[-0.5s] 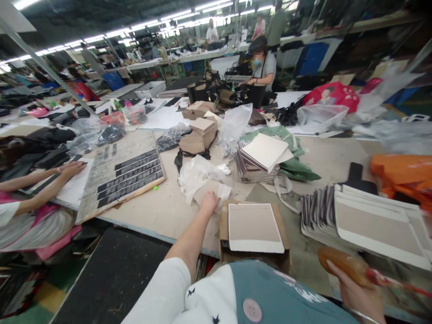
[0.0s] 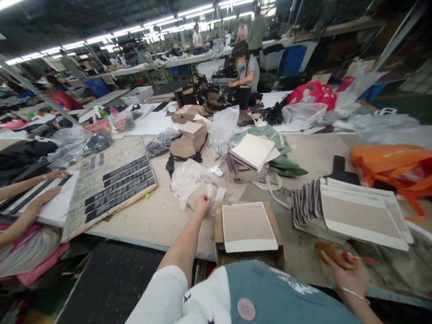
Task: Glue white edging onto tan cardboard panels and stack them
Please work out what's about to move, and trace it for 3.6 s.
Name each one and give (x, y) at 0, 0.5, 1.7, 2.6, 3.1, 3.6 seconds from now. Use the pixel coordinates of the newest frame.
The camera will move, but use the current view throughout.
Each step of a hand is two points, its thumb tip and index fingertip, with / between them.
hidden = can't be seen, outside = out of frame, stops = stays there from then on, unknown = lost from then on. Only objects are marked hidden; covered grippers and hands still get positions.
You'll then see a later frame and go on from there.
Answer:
white edging strip: (211, 194) (207, 199) (243, 206) stops
left hand: (209, 200)/(208, 201) (206, 209)/(205, 206) (230, 211)/(225, 202) (231, 235)/(233, 226) (233, 230)/(233, 218) (238, 227)/(233, 211)

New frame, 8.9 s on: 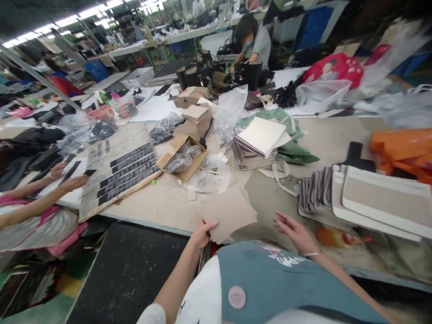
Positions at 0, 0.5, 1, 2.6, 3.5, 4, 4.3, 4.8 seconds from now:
amber glue squeeze bottle: (333, 238) (333, 238) (333, 238) (333, 238) (333, 238) (320, 243) (310, 247) (293, 254)
stack of tan cardboard sheets: (228, 213) (252, 220) (252, 223) (250, 219) stops
left hand: (217, 224)/(216, 212) (241, 224)/(234, 219) (238, 252)/(236, 248) (233, 236)/(231, 242) (227, 233)/(222, 220) (243, 243)/(240, 211) (240, 240)/(238, 210) (231, 230)/(226, 220)
right hand: (280, 224)/(275, 215) (275, 231)/(273, 224) (277, 252)/(277, 252) (276, 231)/(276, 223) (344, 267)/(360, 264) unknown

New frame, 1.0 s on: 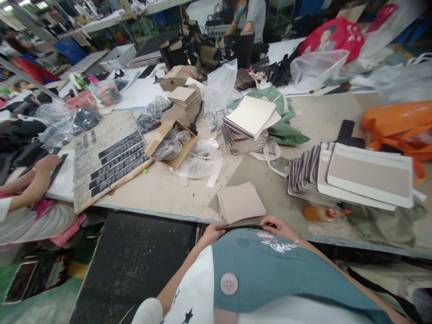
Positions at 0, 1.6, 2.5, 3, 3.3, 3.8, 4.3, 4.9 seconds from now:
amber glue squeeze bottle: (319, 213) (319, 213) (319, 213) (305, 219) (295, 222) (277, 229) (241, 214) (243, 213)
left hand: (228, 231)/(227, 227) (223, 217)/(222, 223) (218, 214)/(213, 203) (233, 222)/(229, 194) (231, 220)/(228, 192) (221, 212)/(217, 203) (223, 213)/(219, 206) (224, 213)/(220, 206)
right hand: (263, 227)/(263, 228) (263, 210)/(265, 203) (324, 237)/(338, 233) unknown

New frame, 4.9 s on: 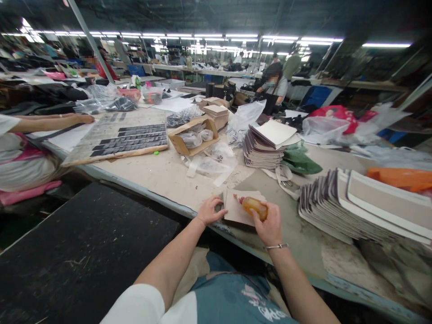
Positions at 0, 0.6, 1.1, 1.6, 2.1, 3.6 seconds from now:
amber glue squeeze bottle: (254, 208) (277, 216) (292, 222) (266, 216) (261, 219) (309, 249)
right hand: (254, 210)/(261, 203) (275, 218)/(285, 212) (290, 223)/(302, 219) (268, 217)/(276, 211) (263, 220)/(269, 213) (313, 247)/(315, 241)

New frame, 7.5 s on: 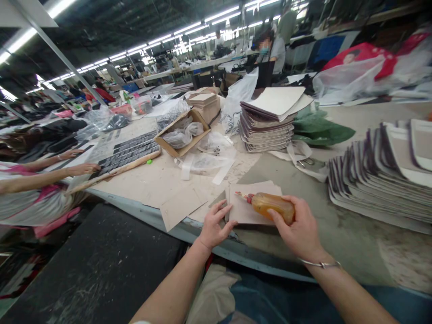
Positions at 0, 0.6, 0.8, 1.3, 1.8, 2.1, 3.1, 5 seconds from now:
amber glue squeeze bottle: (272, 207) (265, 205) (283, 208) (322, 216) (279, 213) (274, 213) (349, 225) hidden
tan cardboard sheet: (254, 203) (254, 203) (254, 203) (254, 203) (254, 203) (254, 203) (254, 203) (179, 180)
left hand: (234, 223)/(233, 207) (234, 224)/(232, 208) (234, 223)/(232, 208) (233, 222)/(232, 208) (235, 225)/(231, 209) (235, 227)/(230, 208) (227, 219)/(229, 209) (183, 195)/(172, 169)
right hand: (273, 211)/(282, 199) (267, 207)/(275, 198) (282, 210)/(294, 201) (320, 217)/(337, 211) (281, 214)/(293, 204) (275, 212)/(285, 204) (352, 219)/(359, 214) unknown

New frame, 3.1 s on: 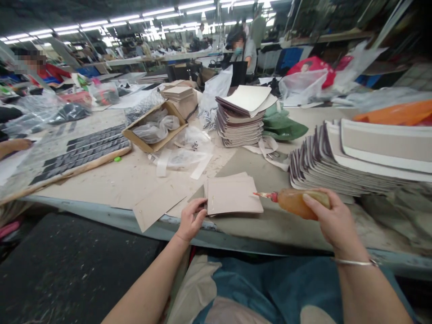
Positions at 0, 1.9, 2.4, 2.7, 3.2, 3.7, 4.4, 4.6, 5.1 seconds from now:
amber glue squeeze bottle: (302, 202) hidden hidden (279, 196) (241, 194) (246, 194) (292, 201) (259, 203) (250, 209)
tan cardboard sheet: (234, 195) (153, 176) (132, 189) (120, 192) stops
left hand: (205, 210)/(207, 201) (158, 192)/(144, 165) (135, 199)/(121, 180) (157, 191)/(156, 182) (206, 203)/(210, 198) stops

